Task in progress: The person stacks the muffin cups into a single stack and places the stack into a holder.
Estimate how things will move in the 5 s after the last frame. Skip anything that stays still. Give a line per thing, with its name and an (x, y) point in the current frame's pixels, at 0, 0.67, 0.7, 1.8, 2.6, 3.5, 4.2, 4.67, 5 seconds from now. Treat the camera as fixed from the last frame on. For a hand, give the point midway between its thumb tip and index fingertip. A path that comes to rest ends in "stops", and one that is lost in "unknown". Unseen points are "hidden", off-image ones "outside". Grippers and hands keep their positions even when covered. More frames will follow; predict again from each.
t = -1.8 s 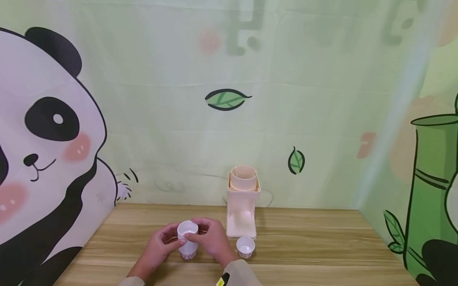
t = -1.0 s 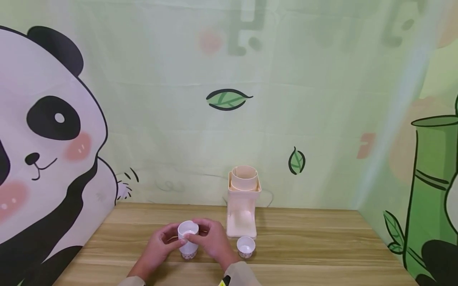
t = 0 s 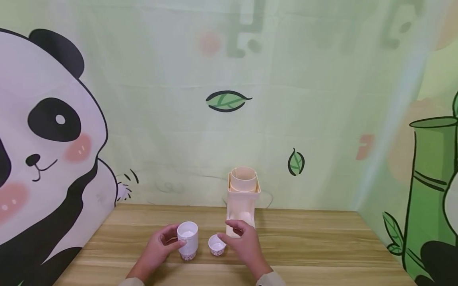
white patterned muffin cup: (245, 248) (245, 248) (245, 248) (246, 247) (246, 248) (239, 245) (227, 239) (216, 234) (210, 228)
right hand: (220, 222) (238, 229) (238, 230) (239, 238) (240, 238) (233, 235) (223, 229) (214, 225) (207, 220)

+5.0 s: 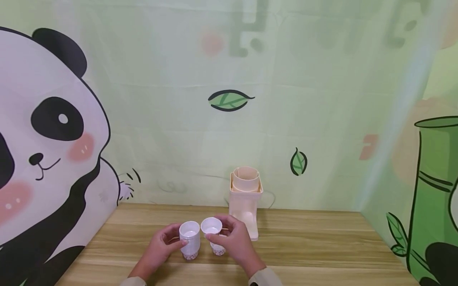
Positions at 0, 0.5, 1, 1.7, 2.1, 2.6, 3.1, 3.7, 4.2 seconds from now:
white patterned muffin cup: (212, 228) (201, 223) (194, 223) (189, 225) (190, 227) (190, 229) (190, 229) (189, 229) hidden
right hand: (209, 219) (200, 214) (194, 214) (189, 215) (189, 218) (189, 220) (189, 221) (191, 221) (206, 219)

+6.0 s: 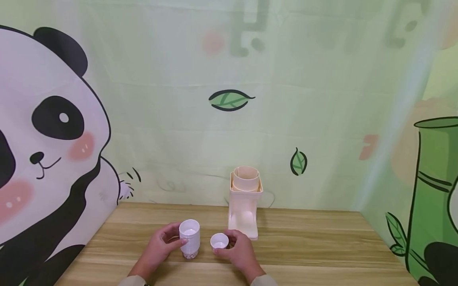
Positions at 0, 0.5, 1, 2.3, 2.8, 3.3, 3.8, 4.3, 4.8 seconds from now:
white patterned muffin cup: (220, 242) (219, 242) (214, 233) (192, 220) (190, 226) (190, 227) (190, 228) hidden hidden
right hand: (218, 234) (217, 234) (212, 224) (191, 212) (190, 217) (190, 219) (190, 220) (191, 220) (194, 224)

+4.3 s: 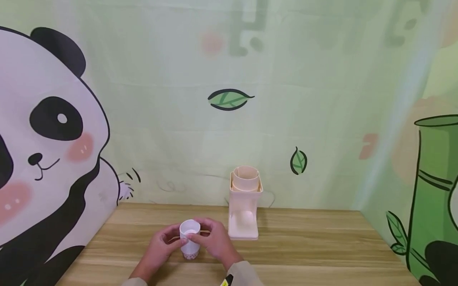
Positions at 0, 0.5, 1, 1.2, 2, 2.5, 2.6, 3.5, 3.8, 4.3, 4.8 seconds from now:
stack of white muffin cups: (190, 239) (191, 240) (207, 238) (212, 234) (231, 210) (240, 193) (242, 188) (250, 158) (250, 157) (248, 161) (247, 167)
left hand: (188, 225) (189, 226) (203, 222) (209, 218) (225, 195) (233, 179) (235, 175) (242, 147) (242, 145) (241, 151) (240, 158)
right hand: (191, 220) (194, 225) (209, 222) (214, 219) (231, 197) (241, 182) (243, 177) (251, 148) (252, 147) (249, 153) (247, 159)

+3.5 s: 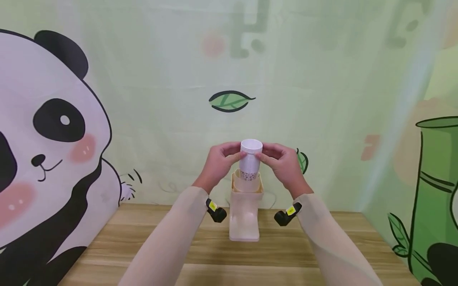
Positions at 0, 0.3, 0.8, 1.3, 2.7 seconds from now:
stack of white muffin cups: (250, 160) (251, 158) (249, 162) (248, 168) (248, 171)
left hand: (243, 148) (243, 147) (242, 153) (241, 159) (241, 166)
right hand: (252, 150) (253, 149) (250, 154) (248, 160) (247, 166)

